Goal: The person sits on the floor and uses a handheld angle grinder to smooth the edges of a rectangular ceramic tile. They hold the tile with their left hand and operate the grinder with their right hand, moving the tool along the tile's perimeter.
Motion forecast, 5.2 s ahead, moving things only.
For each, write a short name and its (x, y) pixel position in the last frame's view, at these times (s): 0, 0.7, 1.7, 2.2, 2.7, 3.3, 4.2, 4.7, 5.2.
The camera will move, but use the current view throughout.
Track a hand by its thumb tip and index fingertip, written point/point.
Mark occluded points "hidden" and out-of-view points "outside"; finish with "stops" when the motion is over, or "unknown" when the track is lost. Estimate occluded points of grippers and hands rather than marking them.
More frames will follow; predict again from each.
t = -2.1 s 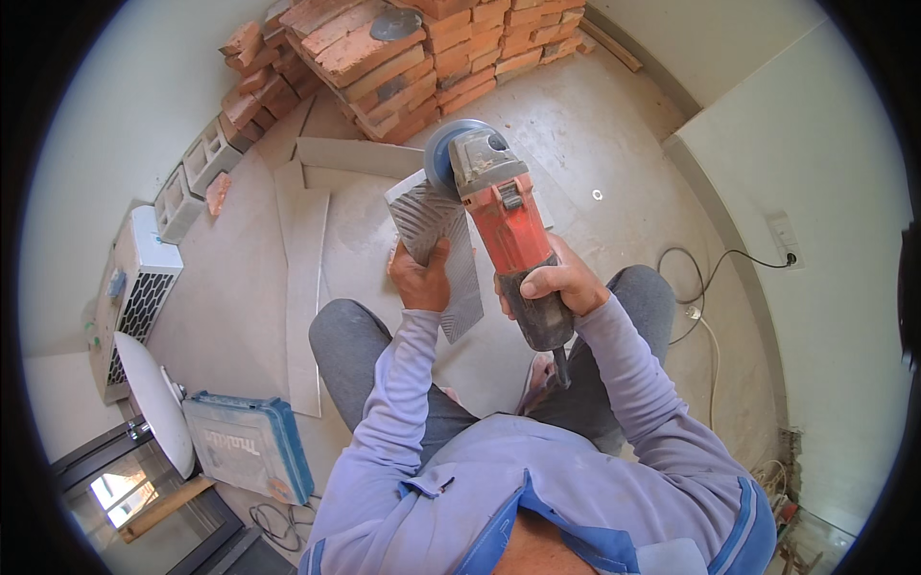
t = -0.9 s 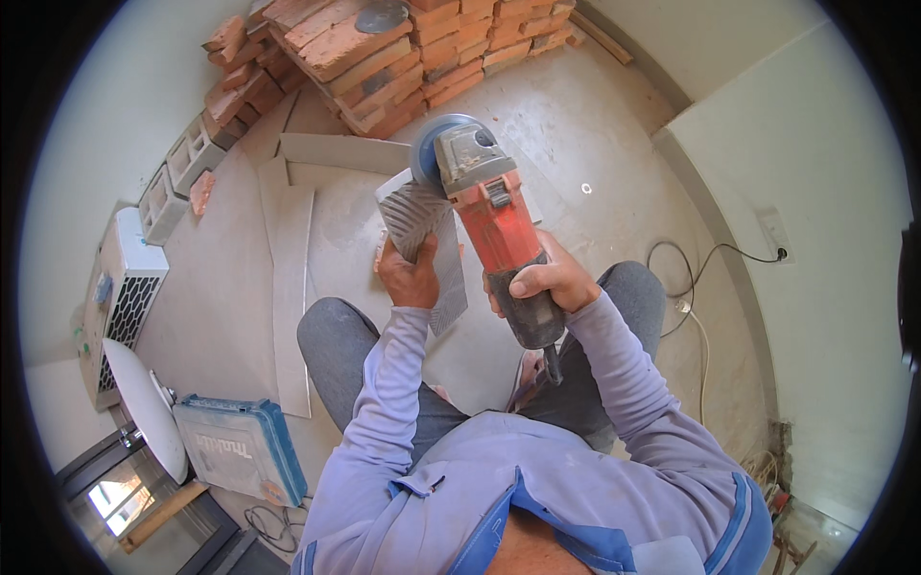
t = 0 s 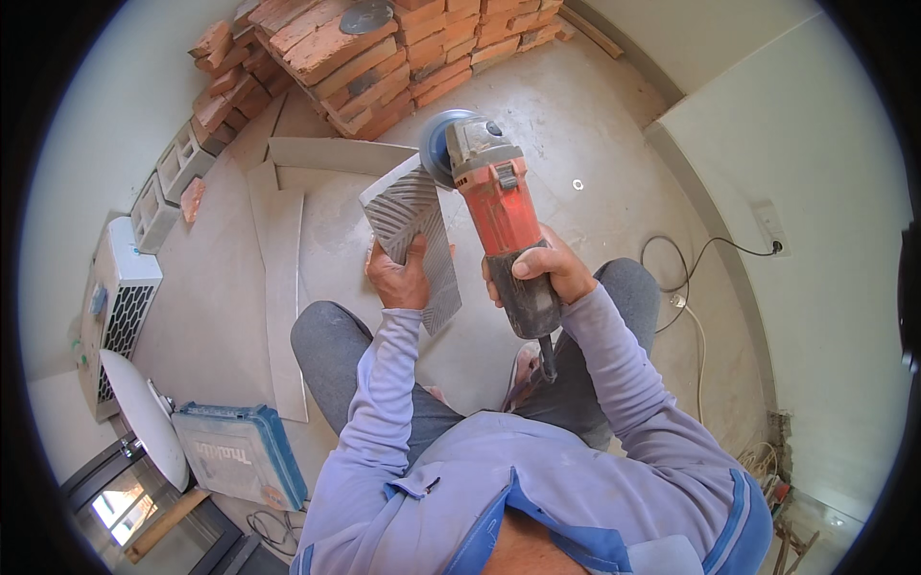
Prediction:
red and black angle grinder: (501, 213) (507, 213) (491, 224) (501, 215) (562, 193) (480, 232) (436, 233) stops
gray rectangular tile with ribbed back: (417, 240) (422, 241) (424, 248) (419, 244) (420, 231) (397, 223) (378, 218) stops
left hand: (420, 236)/(404, 229) (423, 236)/(407, 230) (423, 237)/(407, 229) (419, 236)/(403, 228) (418, 248)/(402, 231) (402, 226)/(393, 217) (394, 211)/(385, 205) stops
right hand: (522, 271)/(488, 238) (531, 270)/(496, 244) (515, 286)/(482, 251) (525, 267)/(490, 238) (579, 240)/(543, 221) (512, 301)/(474, 265) (471, 298)/(432, 265) stops

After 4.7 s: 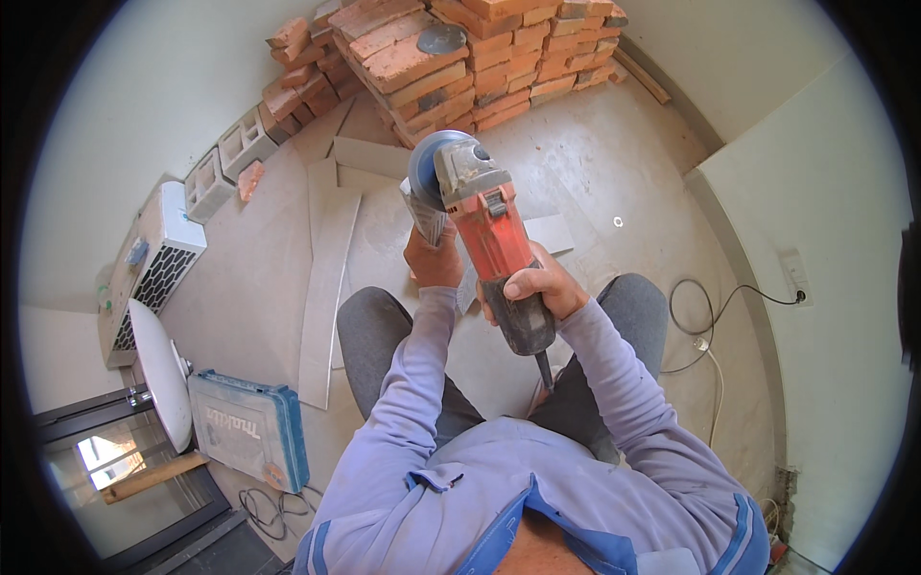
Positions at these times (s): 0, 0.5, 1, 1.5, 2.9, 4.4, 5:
red and black angle grinder: (489, 234) (491, 233) (492, 231) (488, 233) (503, 225) (492, 230) (510, 212)
right hand: (516, 290)/(482, 268) (515, 289)/(483, 267) (514, 289)/(484, 265) (513, 291)/(483, 267) (523, 276)/(493, 257) (514, 282)/(485, 258) (526, 261)/(497, 244)

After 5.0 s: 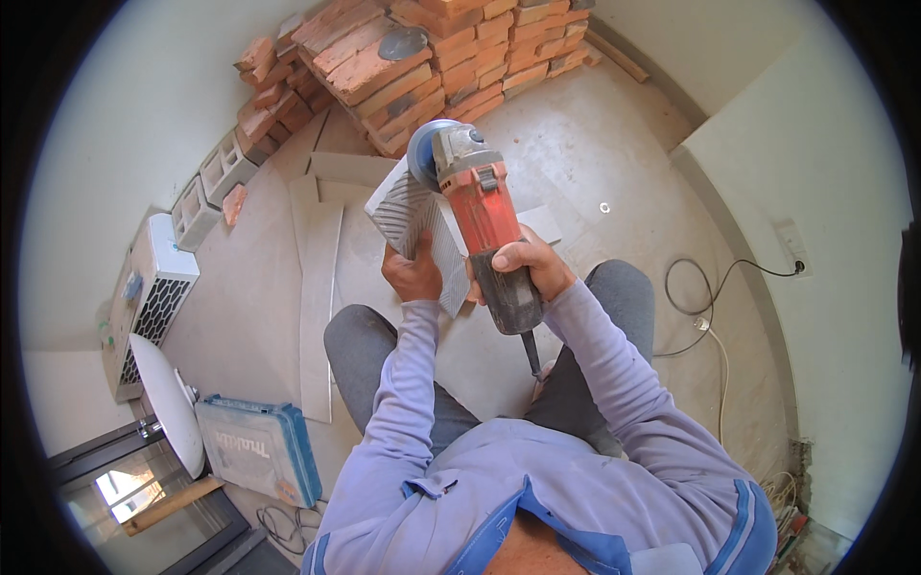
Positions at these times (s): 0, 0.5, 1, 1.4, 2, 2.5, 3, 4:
red and black angle grinder: (482, 214) (488, 213) (487, 216) (484, 216) (467, 233) (452, 249) (456, 245) (464, 235)
gray rectangular tile with ribbed back: (420, 229) (424, 229) (424, 231) (424, 232) (409, 233) (406, 246) (402, 239) (404, 235)
right hand: (501, 263)/(473, 248) (507, 260)/(478, 246) (509, 261)/(479, 251) (508, 262)/(478, 251) (493, 284)/(464, 266) (482, 305)/(451, 277) (483, 301)/(456, 278) (489, 286)/(461, 267)

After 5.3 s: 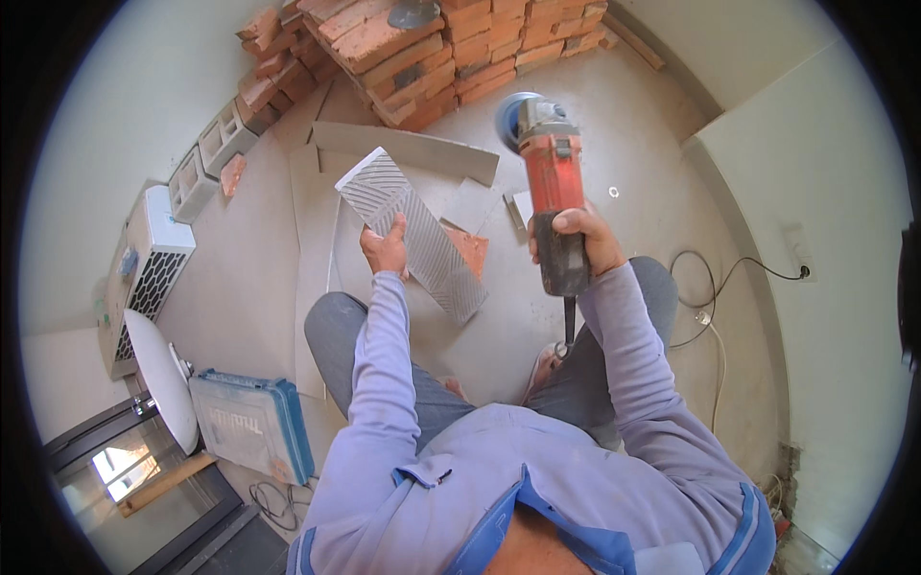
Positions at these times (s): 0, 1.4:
red and black angle grinder: (553, 183) (516, 217)
gray rectangular tile with ribbed back: (412, 233) (449, 265)
left hand: (401, 214)/(386, 207) (520, 237)/(483, 208)
right hand: (560, 222)/(537, 209) (501, 245)/(537, 226)

